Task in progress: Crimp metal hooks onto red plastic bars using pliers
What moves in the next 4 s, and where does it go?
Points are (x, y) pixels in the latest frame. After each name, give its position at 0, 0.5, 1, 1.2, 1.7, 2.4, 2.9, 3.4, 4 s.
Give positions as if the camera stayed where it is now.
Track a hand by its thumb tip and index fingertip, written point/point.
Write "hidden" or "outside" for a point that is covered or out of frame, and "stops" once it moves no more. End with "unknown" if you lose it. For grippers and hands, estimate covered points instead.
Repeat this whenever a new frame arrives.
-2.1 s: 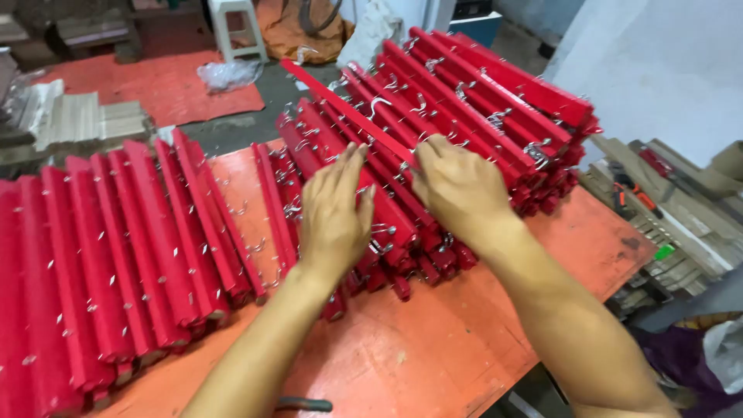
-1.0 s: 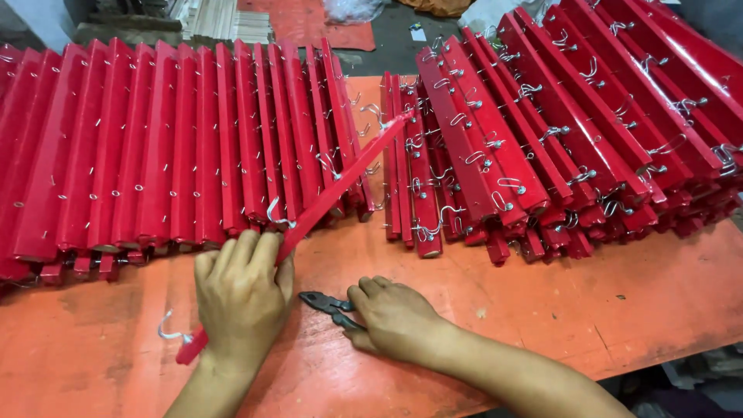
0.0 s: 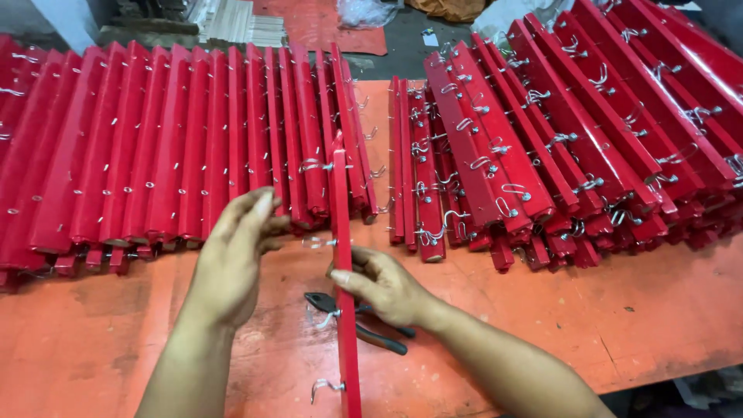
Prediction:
red bar with metal hooks: (346, 304) (328, 328) (315, 322) (315, 330) (316, 342) (314, 339) (313, 337) (315, 340) (321, 343)
pliers with blue and orange handles: (354, 319) (354, 319) (348, 310) (349, 318) (347, 306) (383, 223) (371, 217) (371, 218) (340, 266)
left hand: (264, 202)/(272, 191) (284, 185)/(299, 184) (303, 217)/(295, 195) (305, 226)/(296, 200) (307, 234)/(296, 201) (314, 232)/(302, 199) (320, 231)/(310, 194) (312, 236)/(301, 196) (314, 226)/(301, 200)
right hand: (335, 273)/(333, 279) (313, 310)/(302, 293) (329, 319)/(346, 302) (357, 355)/(371, 304) (369, 341)/(364, 308) (395, 228)/(373, 235) (383, 211)/(364, 221) (366, 198)/(372, 230) (347, 252)/(339, 288)

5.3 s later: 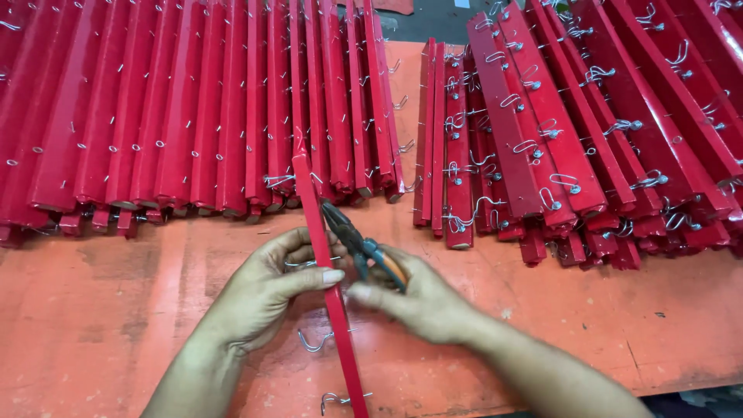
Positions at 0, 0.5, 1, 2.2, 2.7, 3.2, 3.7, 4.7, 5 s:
red bar with metal hooks: (338, 319) (343, 325) (348, 328) (345, 293) (368, 238) (370, 233) (358, 243) (336, 251) (346, 257)
pliers with blue and orange handles: (362, 250) (411, 269) (417, 275) (386, 287) (392, 232) (395, 225) (395, 231) (436, 274) (430, 269)
left hand: (336, 278)/(341, 234) (360, 281)/(339, 256) (365, 291)/(351, 254) (340, 228)/(341, 211) (338, 215)/(330, 175) (331, 227)/(351, 237) (378, 274)/(370, 220) (374, 278)/(354, 243) (382, 285)/(361, 252)
right hand: (353, 293)/(337, 256) (433, 279)/(419, 284) (432, 277)/(426, 293) (395, 291)/(370, 304) (365, 293)/(367, 255) (366, 286)/(365, 245) (363, 300)/(380, 262) (453, 294)/(423, 275) (450, 287)/(428, 280)

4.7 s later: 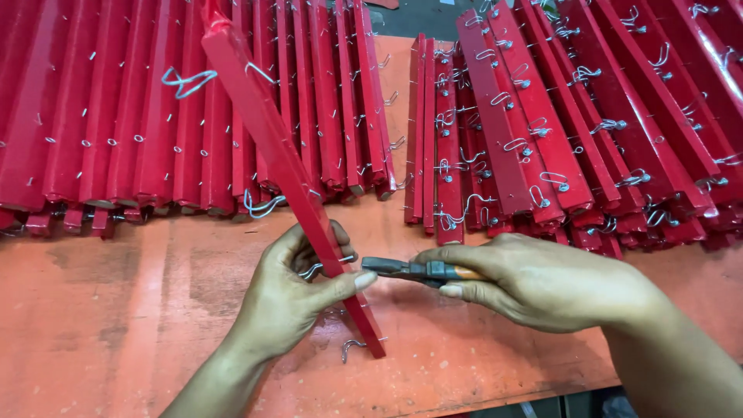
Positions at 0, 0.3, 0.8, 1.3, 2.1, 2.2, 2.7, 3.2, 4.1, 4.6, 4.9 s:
red bar with metal hooks: (327, 250) (338, 256) (327, 251) (326, 233) (346, 228) (347, 225) (394, 219) (378, 272) (362, 303) (374, 302) (370, 304)
pliers with blue and orange handles: (430, 272) (424, 267) (406, 274) (386, 269) (409, 205) (411, 199) (438, 199) (403, 220) (380, 239) (392, 242) (393, 240)
left hand: (367, 277)/(345, 241) (375, 283)/(353, 250) (364, 273)/(340, 241) (352, 246)/(331, 212) (364, 232)/(339, 217) (365, 239)/(344, 227) (412, 344)/(413, 325) (358, 223)/(349, 199) (302, 173)/(352, 174) (346, 178)/(375, 174) (372, 202)/(380, 178)
right hand: (448, 291)/(416, 273) (445, 284)/(421, 277) (415, 269)/(439, 305) (395, 286)/(376, 288) (390, 271)/(370, 258) (398, 261)/(376, 242) (444, 176)/(419, 186) (385, 223)/(378, 228) (354, 274)/(354, 257) (365, 278)/(365, 257) (383, 267)/(382, 268)

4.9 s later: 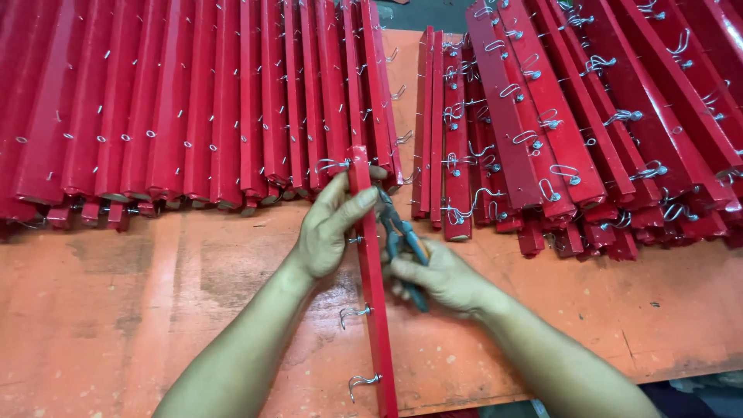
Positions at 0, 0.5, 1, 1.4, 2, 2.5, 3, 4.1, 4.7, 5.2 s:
red bar with metal hooks: (374, 300) (386, 307) (384, 308) (360, 300) (369, 302) (375, 292) (364, 309) (360, 317) (356, 323) (360, 330)
pliers with blue and orange handles: (398, 236) (446, 260) (443, 261) (402, 276) (410, 253) (393, 222) (378, 233) (370, 240) (372, 239) (415, 203)
left hand: (375, 197)/(385, 173) (394, 215)/(400, 197) (391, 212)/(395, 203) (353, 198)/(363, 199) (339, 185)/(326, 151) (317, 170)/(331, 174) (293, 106)/(331, 142) (284, 111)/(340, 162) (317, 125)/(343, 168) (352, 151)/(349, 183)
right hand: (388, 263)/(387, 264) (461, 271)/(442, 278) (450, 262)/(446, 282) (412, 259)/(414, 315) (411, 258)/(401, 267) (376, 254)/(382, 227) (363, 278)/(367, 241) (358, 293)/(360, 247) (369, 269)/(364, 257) (429, 206)/(409, 214)

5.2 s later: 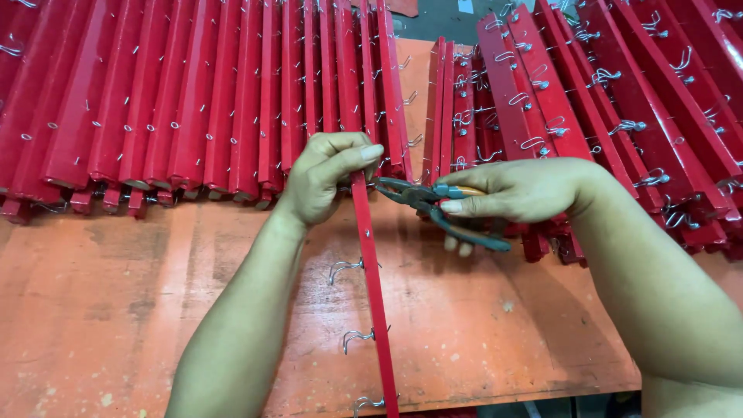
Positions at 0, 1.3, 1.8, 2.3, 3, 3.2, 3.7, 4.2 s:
red bar with metal hooks: (378, 323) (372, 317) (378, 289) (355, 212) (324, 201) (333, 208) (353, 253) (376, 279)
pliers with blue and orange handles: (434, 202) (386, 239) (405, 238) (392, 178) (359, 254) (363, 254) (404, 259) (404, 259)
left hand: (377, 151)/(371, 182) (339, 119)/(359, 165) (332, 118)/(335, 135) (352, 190)/(352, 183) (314, 179)/(320, 179) (327, 186)/(331, 187) (357, 231)/(353, 229) (382, 259)/(376, 261)
right hand: (446, 206)/(425, 215) (388, 235)/(370, 251) (386, 272)/(394, 263) (369, 192)/(371, 187) (355, 272)/(353, 238) (357, 274)/(356, 243) (395, 205)/(391, 191) (414, 187)/(407, 185)

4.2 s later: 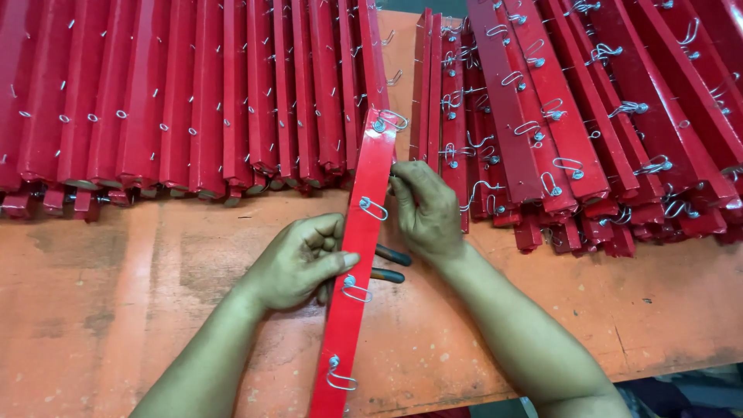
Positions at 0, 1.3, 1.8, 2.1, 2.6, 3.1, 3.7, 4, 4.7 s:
red bar with metal hooks: (352, 279) (352, 288) (356, 281) (359, 284) (360, 289) (369, 283) (371, 290) (371, 285) (371, 280)
left hand: (358, 258)/(352, 259) (359, 262)/(359, 266) (362, 255)/(364, 256) (366, 260)/(370, 262) (368, 257)/(370, 261) (372, 254)/(372, 254) stops
right hand: (393, 176)/(386, 174) (405, 175)/(399, 188) (408, 173)/(404, 168) (406, 181)/(401, 174) (405, 184)/(403, 177) (402, 165)/(401, 185) (416, 179)/(413, 172) (416, 168)/(405, 189) (419, 161)/(404, 175)

